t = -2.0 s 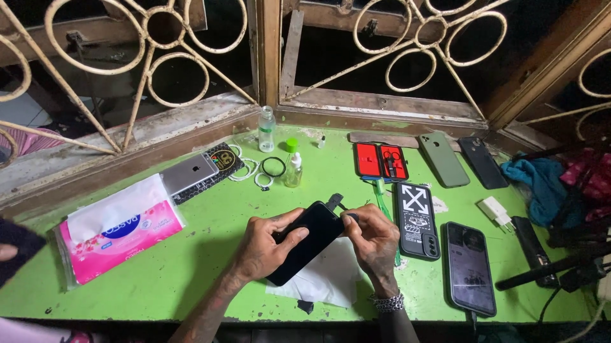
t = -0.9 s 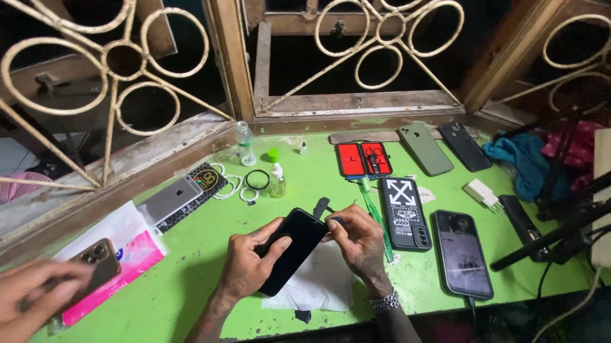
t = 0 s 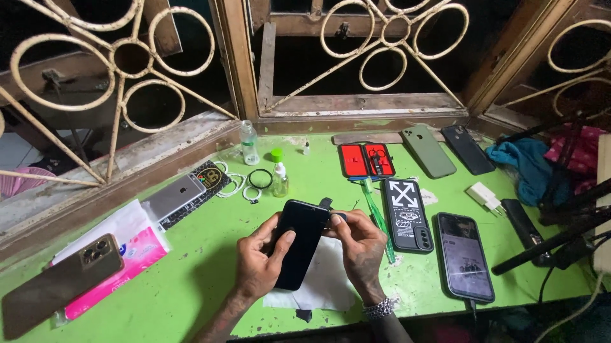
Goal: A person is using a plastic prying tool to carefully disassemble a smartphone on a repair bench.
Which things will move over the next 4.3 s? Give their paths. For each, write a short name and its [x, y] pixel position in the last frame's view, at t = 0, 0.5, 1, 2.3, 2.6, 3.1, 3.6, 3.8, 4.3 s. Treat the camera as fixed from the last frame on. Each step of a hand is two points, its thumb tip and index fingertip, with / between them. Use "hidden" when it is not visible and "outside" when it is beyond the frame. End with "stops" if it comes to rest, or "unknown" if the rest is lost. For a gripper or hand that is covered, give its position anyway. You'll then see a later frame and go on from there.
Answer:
blue plastic prying pick: [335, 216] [333, 216] [333, 215] [328, 223] [325, 224] [325, 228] [335, 227] [348, 219] [343, 217]
left hand: [291, 236]/[282, 212] [290, 235]/[286, 216] [297, 239]/[287, 223] [294, 234]/[292, 213] [291, 232]/[290, 209] [291, 231]/[289, 209] [295, 234]/[295, 212] [293, 231]/[295, 214] [295, 243]/[285, 225]
right hand: [335, 219]/[331, 217] [331, 220]/[327, 215] [331, 218]/[329, 212] [322, 222]/[323, 219] [320, 224]/[321, 222] [320, 227]/[322, 224] [325, 227]/[324, 229] [353, 217]/[344, 219] [346, 217]/[342, 209]

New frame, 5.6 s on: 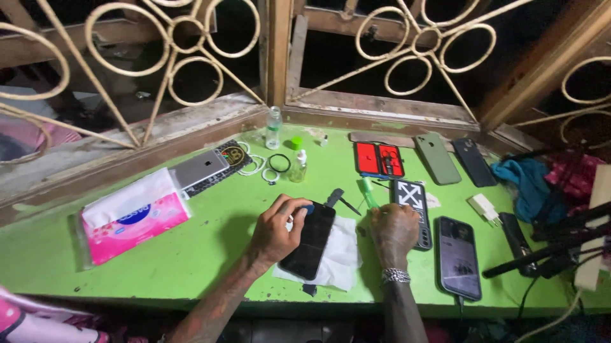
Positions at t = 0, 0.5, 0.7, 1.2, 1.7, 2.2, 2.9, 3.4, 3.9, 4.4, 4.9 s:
blue plastic prying pick: [309, 208] [284, 184] [281, 142] hidden hidden hidden hidden hidden hidden hidden hidden
green toothbrush: [372, 202] [366, 197] [365, 195] [364, 197] [369, 193] [348, 211] [339, 212] [339, 208] [336, 209] [338, 211] [360, 203]
clear bottle with green label: [273, 128] [273, 128] [273, 128] [275, 124] [260, 157] [290, 191] [291, 177] [293, 178] [294, 181] [291, 176] [263, 125]
left hand: [302, 211]/[312, 204] [280, 186]/[281, 180] [275, 141]/[278, 139] [283, 138]/[287, 136] [267, 170]/[272, 171] [280, 202]/[293, 197] [276, 187]/[289, 184] [270, 183]/[283, 187] [268, 184]/[288, 188] [272, 186]/[285, 187] [271, 132]/[274, 126]
right hand: [374, 214]/[382, 214] [365, 203]/[368, 199] [363, 201]/[367, 198] [360, 204]/[366, 196] [351, 204]/[358, 193] [342, 231]/[349, 207] [332, 227]/[336, 204] [331, 223]/[336, 202] [333, 226]/[337, 205] [341, 225]/[340, 206] [357, 219]/[361, 202]

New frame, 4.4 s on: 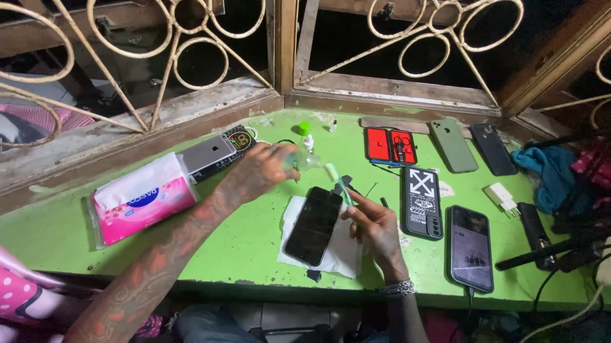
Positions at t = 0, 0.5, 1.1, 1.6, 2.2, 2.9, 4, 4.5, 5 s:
blue plastic prying pick: hidden hidden hidden [306, 160] [326, 184] [324, 185] [325, 187] [322, 183] [321, 181]
green toothbrush: [346, 195] [368, 189] [369, 191] [365, 196] [359, 203] [355, 203] [352, 203] [345, 205] [343, 208]
clear bottle with green label: [299, 160] [271, 108] [278, 108] stops
left hand: [279, 171]/[293, 171] [279, 115]/[282, 109] [285, 122]/[289, 119] [303, 162]/[300, 154] [321, 189]/[322, 176] [322, 190]/[322, 176] [322, 192]/[321, 177] [322, 191]/[319, 184] [317, 186]/[320, 182]
right hand: [349, 210]/[349, 191] [366, 204]/[370, 188] [369, 205]/[374, 188] [367, 206]/[366, 190] [359, 211]/[359, 199] [359, 212]/[359, 202] [356, 213]/[357, 201] [352, 214]/[353, 204] [349, 217]/[350, 206]

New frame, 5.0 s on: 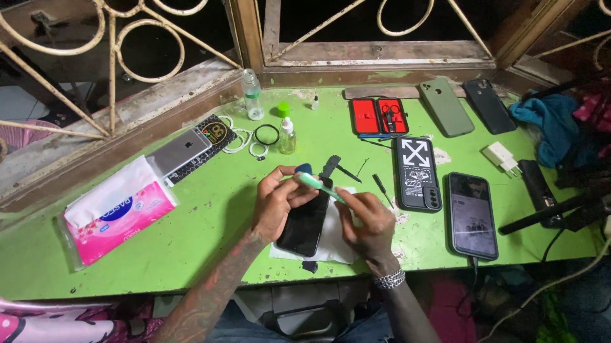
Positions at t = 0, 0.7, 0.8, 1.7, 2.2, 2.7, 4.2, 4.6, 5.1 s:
green toothbrush: [332, 194] [350, 185] [349, 188] [346, 189] [347, 189] [349, 187] [363, 174] [340, 134] [342, 149]
left hand: [300, 175]/[304, 171] [301, 171]/[301, 167] [300, 171]/[300, 166] [301, 173]/[306, 165] [299, 177]/[298, 154] [304, 179]/[303, 164] [302, 176]/[301, 171] [300, 173]/[299, 170] [310, 179]/[307, 172]
right hand: [340, 204]/[338, 192] [350, 195]/[351, 184] [350, 195]/[349, 184] [348, 200]/[349, 189] [350, 197]/[350, 187] [350, 195]/[350, 184] [364, 187]/[368, 174] [349, 141]/[344, 133] [329, 170]/[325, 163]

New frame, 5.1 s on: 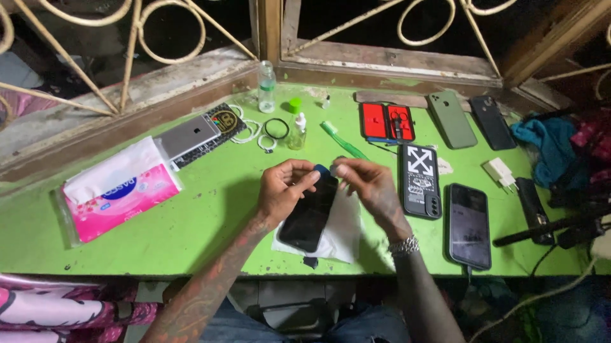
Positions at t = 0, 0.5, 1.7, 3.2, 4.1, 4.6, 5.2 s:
black smartphone: [308, 213] [308, 213] [308, 209] [315, 184] stops
blue plastic prying pick: [322, 171] [347, 191] hidden hidden [354, 161] stops
left hand: [319, 176]/[315, 169] [306, 184]/[305, 184] [305, 195]/[296, 180] [313, 179]/[310, 155] [314, 182]/[314, 159] [316, 186]/[316, 163] [313, 187]/[313, 167]
right hand: [337, 169]/[334, 162] [350, 188]/[351, 178] [321, 181]/[333, 177] [325, 198]/[329, 188] [349, 164]/[360, 150] [358, 162]/[358, 154] [364, 162]/[354, 159]

